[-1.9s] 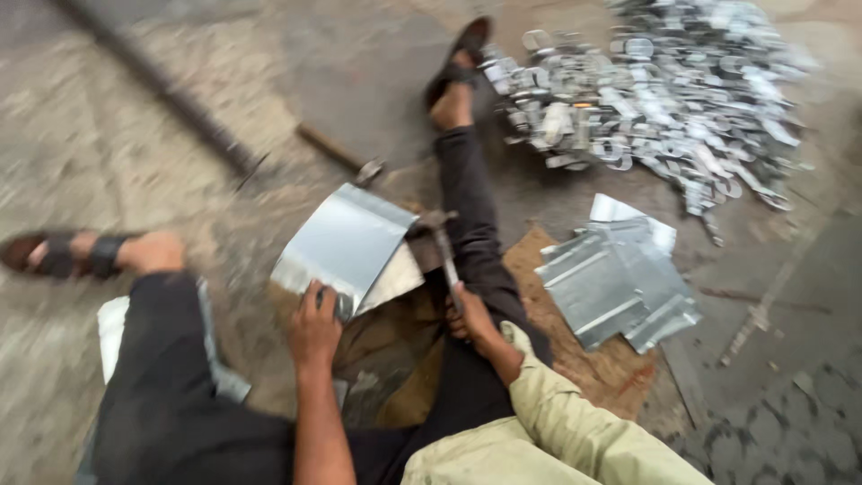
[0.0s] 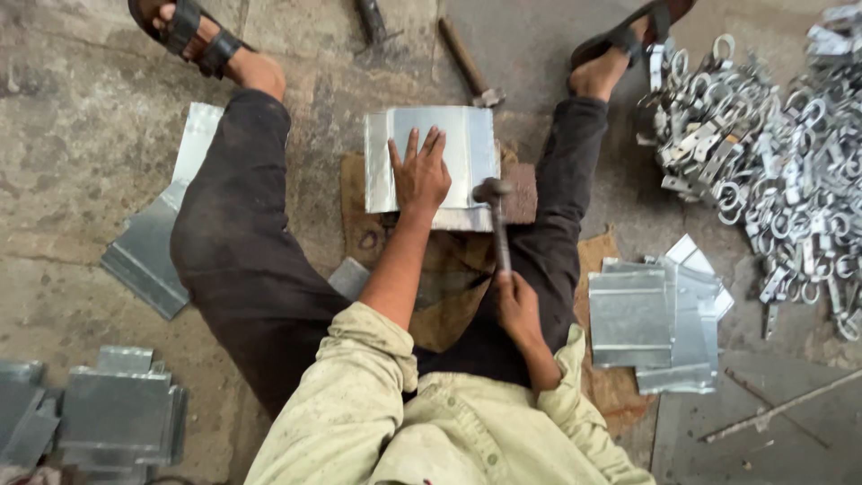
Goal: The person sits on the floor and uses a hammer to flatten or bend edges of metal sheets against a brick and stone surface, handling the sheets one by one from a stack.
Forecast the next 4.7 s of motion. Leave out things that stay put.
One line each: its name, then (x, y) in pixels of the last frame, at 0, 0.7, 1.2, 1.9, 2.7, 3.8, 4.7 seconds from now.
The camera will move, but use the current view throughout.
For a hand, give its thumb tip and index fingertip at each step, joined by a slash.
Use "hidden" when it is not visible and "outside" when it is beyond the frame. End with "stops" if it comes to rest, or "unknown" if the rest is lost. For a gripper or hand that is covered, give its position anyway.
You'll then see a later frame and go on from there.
shiny metal sheet with creased edges: (430, 159) (430, 166) (438, 167) (436, 178) (435, 178) (433, 191) (434, 195)
ball-peen hammer with grey handle: (500, 236) (512, 221) (560, 216) (493, 230) (533, 196) (499, 215) (545, 167)
left hand: (439, 159)/(441, 137) (435, 160)/(440, 137) (443, 171)/(446, 145) (444, 181)/(447, 156) (440, 186)/(445, 161) (440, 196)/(444, 172) (442, 193)/(445, 168)
right hand: (529, 278)/(520, 287) (524, 265)/(514, 280) (548, 273)/(553, 278) (513, 266)/(506, 272) (534, 271)/(536, 285) (516, 255)/(511, 263) (530, 211)/(521, 224)

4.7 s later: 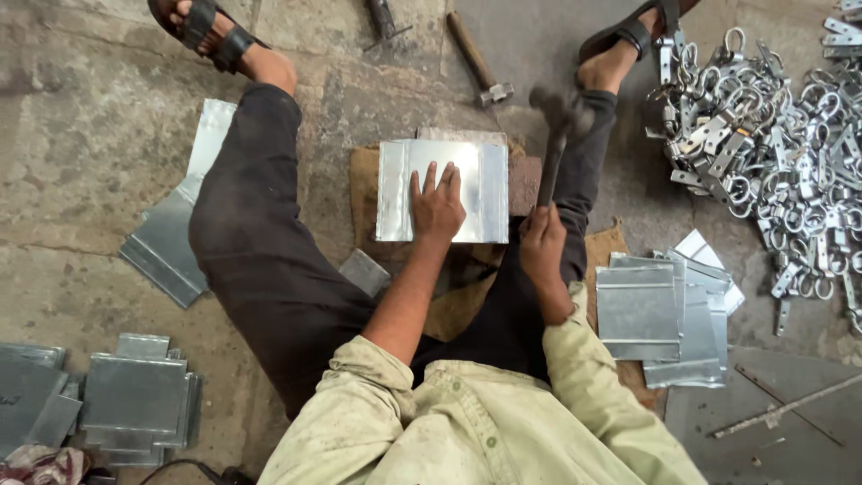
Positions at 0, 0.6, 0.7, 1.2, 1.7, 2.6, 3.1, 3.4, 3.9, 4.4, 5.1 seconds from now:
shiny metal sheet with creased edges: (442, 191) (441, 182) (443, 181) (439, 156) (443, 164) (448, 199) (415, 157) (432, 149) (441, 142) (442, 153) (446, 142)
ball-peen hammer with grey handle: (552, 162) (528, 164) (544, 172) (508, 190) (526, 207) (542, 232) (538, 235) (531, 239) (787, 310) (685, 171) (736, 206)
left hand: (450, 189)/(452, 164) (452, 185)/(455, 161) (453, 182)/(455, 159) (450, 157)/(450, 134) (450, 161)/(450, 137) (462, 179)/(426, 128) (392, 152)/(374, 144) (419, 149)/(377, 140) (415, 139)/(388, 128) (419, 141)/(383, 131) (419, 139)/(390, 128)
right hand: (537, 206)/(528, 219) (536, 209)/(527, 226) (531, 218)/(522, 233) (526, 225)/(522, 237) (524, 244)/(520, 254) (542, 267)/(530, 279) (537, 266)/(531, 274) (533, 270)/(527, 280) (693, 297)/(677, 258) (648, 229)/(623, 233) (624, 251)/(598, 238)

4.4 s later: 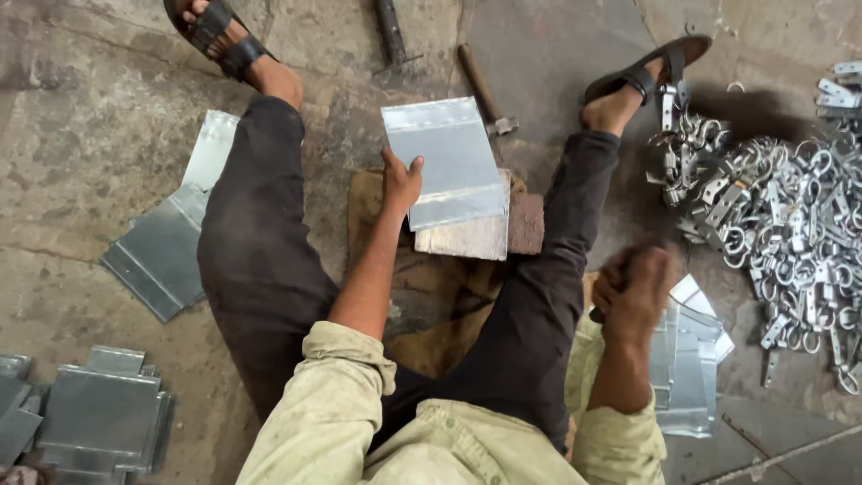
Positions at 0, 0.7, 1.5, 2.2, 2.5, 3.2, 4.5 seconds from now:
shiny metal sheet with creased edges: (443, 163) (447, 153) (455, 142) (455, 139) (457, 147) (458, 144) (436, 162)
ball-peen hammer with grey handle: (684, 195) (734, 232) (499, 211) (563, 167) (538, 210) (528, 192) (515, 238)
left hand: (421, 150)/(385, 137) (421, 148)/(393, 136) (425, 142)/(395, 130) (427, 143)/(400, 134) (426, 145)/(402, 136) (422, 144)/(403, 135) (405, 149)/(358, 143)
right hand: (646, 250)/(621, 253) (624, 269)/(599, 256) (523, 246)/(519, 252) (557, 238)/(541, 253) (528, 254)/(520, 251) (528, 246)/(516, 253) (520, 274)/(511, 284)

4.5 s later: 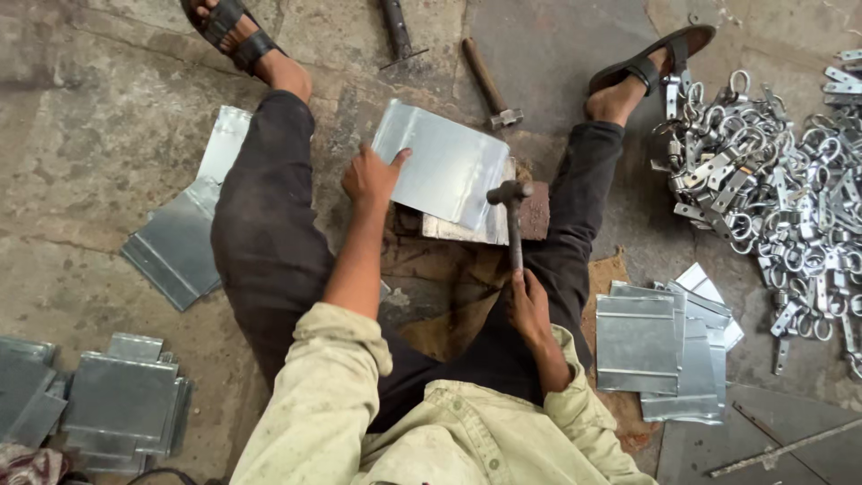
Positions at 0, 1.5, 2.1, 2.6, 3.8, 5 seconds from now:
shiny metal sheet with creased edges: (439, 164) (436, 164) (440, 174) (440, 188) (441, 190) (374, 78)
ball-peen hammer with grey handle: (515, 236) (521, 219) (671, 244) (609, 169) (520, 193) (530, 238)
left hand: (409, 152)/(364, 147) (411, 160)/(367, 163) (424, 174)/(365, 157) (421, 187)/(364, 171) (419, 188)/(364, 177) (326, 82)/(279, 82)
right hand: (520, 270)/(511, 281) (523, 270)/(515, 280) (606, 275)/(572, 271) (568, 229)/(555, 239) (515, 230)/(510, 238) (536, 262)/(524, 284)

